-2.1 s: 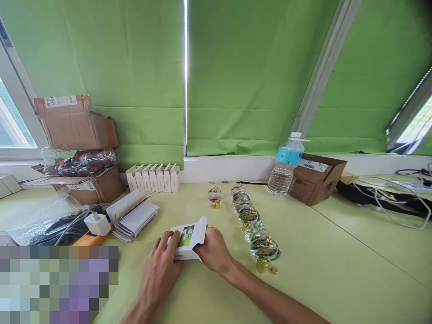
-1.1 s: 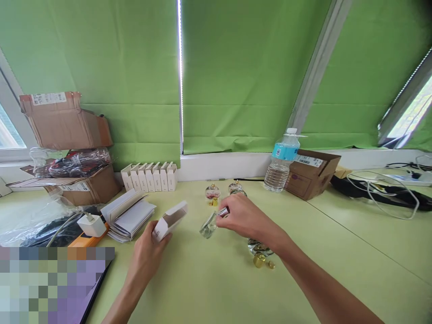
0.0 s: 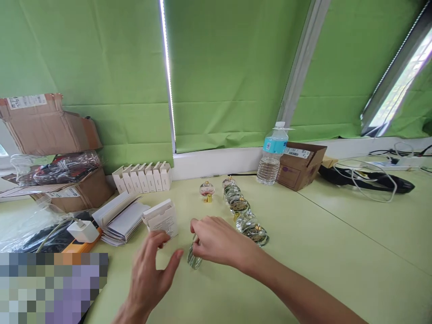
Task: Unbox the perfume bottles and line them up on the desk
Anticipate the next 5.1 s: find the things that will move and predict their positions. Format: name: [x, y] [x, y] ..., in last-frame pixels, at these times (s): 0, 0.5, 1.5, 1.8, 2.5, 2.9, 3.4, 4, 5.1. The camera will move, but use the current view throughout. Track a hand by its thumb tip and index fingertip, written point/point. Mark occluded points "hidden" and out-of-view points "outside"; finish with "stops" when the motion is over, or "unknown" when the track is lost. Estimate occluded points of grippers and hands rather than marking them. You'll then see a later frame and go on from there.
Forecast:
round green glass perfume bottle: [194, 255] [195, 252] [192, 246] [189, 250] [189, 251] [188, 255] [193, 250] [191, 249] [188, 250]
silver perfume cap: hidden [198, 228] hidden hidden hidden hidden [208, 234] stops
small silver spray nozzle: hidden hidden [192, 234] hidden hidden hidden [215, 206] hidden hidden
left hand: [175, 249]/[169, 241] [196, 258]/[196, 250] [191, 251]/[190, 240] [191, 252]/[190, 242] [193, 254]/[193, 242] [197, 255]/[195, 254] [198, 255]/[197, 247] [196, 254]/[193, 243] [195, 262]/[188, 241]
right hand: [202, 243]/[201, 242] [197, 236]/[199, 234] [204, 230]/[202, 223] [187, 239]/[191, 233] [187, 240]/[197, 244] [188, 243]/[195, 248] [219, 208]/[217, 214] [224, 233]/[217, 233] [198, 255]/[191, 244]

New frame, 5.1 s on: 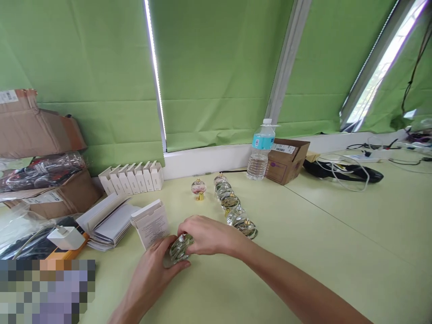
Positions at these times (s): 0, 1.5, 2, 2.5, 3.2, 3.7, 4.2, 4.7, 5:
white perfume box with green picture: [151, 225] [151, 225] [151, 225] [151, 225] [151, 225] [151, 225] [151, 225] [150, 222] [162, 229]
round green glass perfume bottle: [179, 249] [189, 204] [189, 199] stops
left hand: [186, 260]/[179, 240] [181, 255]/[181, 260] [183, 257]/[183, 261] [182, 255]/[183, 260] [183, 257]/[182, 262] [182, 257]/[182, 260] [181, 256]/[182, 257] [153, 229]/[137, 219] [164, 237]/[163, 226]
right hand: [189, 253]/[182, 243] [201, 204]/[200, 200] [203, 198]/[201, 196] [197, 219]/[203, 212] [203, 208]/[197, 210] [208, 237]/[204, 226] [205, 206]/[203, 207] [171, 214]/[162, 204] [171, 218]/[168, 216]

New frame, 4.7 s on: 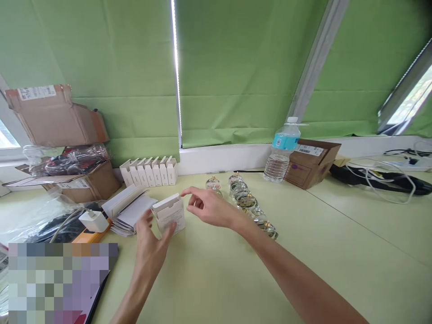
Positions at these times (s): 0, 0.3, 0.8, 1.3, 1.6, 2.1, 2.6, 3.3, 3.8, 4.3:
white perfume box with green picture: [169, 214] [182, 222] [201, 246] [201, 251] stops
white cardboard box insert: hidden [179, 209] [211, 185] [215, 213] [201, 220] [212, 219] [190, 213] [186, 198] [185, 203] [184, 205]
left hand: [173, 221]/[157, 210] [184, 230]/[181, 220] [199, 243]/[196, 230] [177, 222]/[178, 207] [159, 219]/[171, 209] [199, 241]/[191, 215] [183, 227]/[175, 209] [153, 213]/[150, 207] [135, 227]/[132, 232] [137, 223]/[126, 212]
right hand: [191, 208]/[182, 198] [191, 212]/[188, 211] [220, 172]/[218, 177] [211, 197]/[209, 202] [212, 194]/[204, 196] [214, 173]/[208, 172] [203, 192]/[199, 186] [198, 201]/[193, 199] stops

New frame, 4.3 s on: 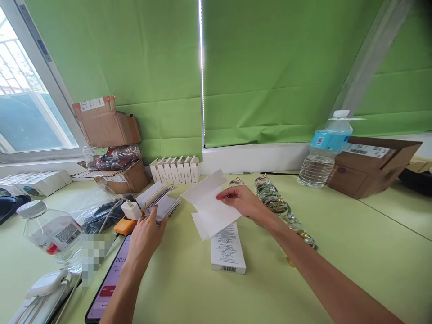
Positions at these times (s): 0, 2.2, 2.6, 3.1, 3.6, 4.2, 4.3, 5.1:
white perfume box with green picture: [227, 249] [227, 249] [227, 249] [199, 196] [204, 179] [199, 171] stops
white cardboard box insert: [211, 204] [166, 205] [163, 209] stops
left hand: [166, 217]/[156, 206] [157, 206]/[157, 210] [172, 211]/[170, 218] [180, 216]/[179, 222] [184, 221]/[184, 226] [190, 225]/[189, 231] [191, 226]/[190, 232] [205, 236]/[203, 242]
right hand: [223, 201]/[217, 200] [175, 198]/[175, 199] [203, 229]/[213, 226] [206, 198]/[206, 200] [202, 183]/[204, 181] [199, 177]/[199, 168] [196, 180]/[195, 172] [236, 189]/[241, 190]

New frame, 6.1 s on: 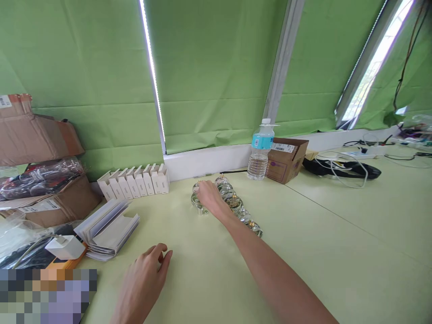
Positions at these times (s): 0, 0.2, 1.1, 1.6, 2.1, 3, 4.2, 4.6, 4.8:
round green glass perfume bottle: [196, 200] [189, 194] [150, 236] [146, 248] [151, 237] [161, 237] [200, 192] [199, 199] [198, 200]
left hand: [170, 251]/[168, 259] [169, 247]/[165, 240] [152, 237]/[159, 237] [141, 244]/[150, 255] [155, 237]/[161, 234] [163, 239]/[167, 233] [175, 242]/[176, 246] [176, 243]/[178, 248] [177, 243]/[179, 249]
right hand: [201, 192]/[200, 195] [193, 189]/[195, 195] [145, 217]/[150, 220] [140, 218]/[142, 223] [148, 222]/[150, 221] [159, 226]/[162, 224] [203, 187]/[203, 190] [203, 194]/[201, 196] [204, 194]/[201, 197]

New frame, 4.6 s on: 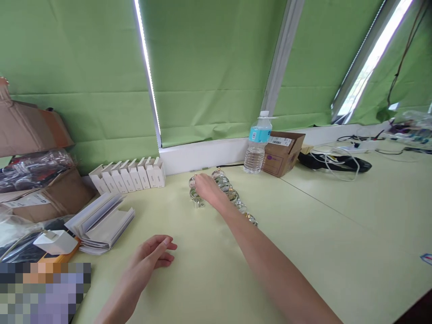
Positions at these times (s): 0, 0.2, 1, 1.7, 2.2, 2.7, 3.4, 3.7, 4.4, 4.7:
white perfume box with green picture: [159, 172] [159, 172] [159, 172] [159, 172] [157, 173] [159, 173] [150, 202] [147, 209] [171, 224] [172, 226]
left hand: [171, 236]/[174, 241] [172, 236]/[175, 242] [170, 237]/[173, 244] [169, 240]/[170, 245] [170, 244]/[172, 247] [169, 243]/[172, 247] [149, 236]/[141, 220] [146, 234]/[146, 225] [164, 241]/[166, 225] [165, 241]/[166, 224]
right hand: [200, 187]/[197, 189] [201, 187]/[198, 190] [174, 194]/[173, 198] [155, 190]/[155, 179] [153, 183]/[154, 176] [154, 185]/[154, 176] [138, 214]/[136, 212] [127, 235]/[122, 230] [170, 201]/[168, 204] [172, 210]/[178, 220]

